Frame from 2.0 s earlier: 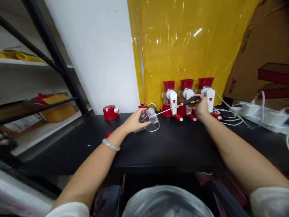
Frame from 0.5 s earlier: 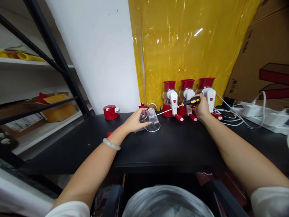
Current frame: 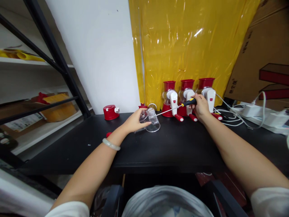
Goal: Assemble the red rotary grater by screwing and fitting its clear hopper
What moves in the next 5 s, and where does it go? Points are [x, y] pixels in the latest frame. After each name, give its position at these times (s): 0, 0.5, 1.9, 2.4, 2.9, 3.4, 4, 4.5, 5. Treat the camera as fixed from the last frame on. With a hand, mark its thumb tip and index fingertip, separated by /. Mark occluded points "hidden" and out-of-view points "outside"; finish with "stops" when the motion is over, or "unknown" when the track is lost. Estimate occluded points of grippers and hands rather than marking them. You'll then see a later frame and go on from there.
right hand: [195, 93]/[193, 97] [196, 94]/[193, 97] [197, 96]/[193, 98] [199, 94]/[193, 99] [195, 94]/[193, 98] [197, 96]/[192, 97] [199, 96]/[193, 98] [203, 91]/[194, 98] [196, 92]/[195, 98]

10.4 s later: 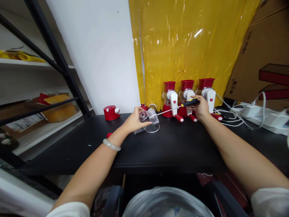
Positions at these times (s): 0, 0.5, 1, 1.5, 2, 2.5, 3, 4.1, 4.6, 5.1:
left hand: [151, 124]/[143, 111] [150, 123]/[141, 113] [151, 123]/[142, 120] [151, 123]/[148, 121] stops

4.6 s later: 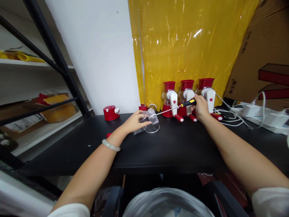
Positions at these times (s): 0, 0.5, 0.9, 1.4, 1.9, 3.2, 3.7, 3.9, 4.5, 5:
right hand: [196, 94]/[194, 99] [196, 96]/[193, 98] [201, 93]/[194, 99] [195, 94]/[194, 99] [195, 97]/[192, 98] [198, 97]/[191, 99] [190, 97]/[191, 102] [192, 99]/[189, 103] [191, 96]/[192, 102] [195, 98]/[190, 100]

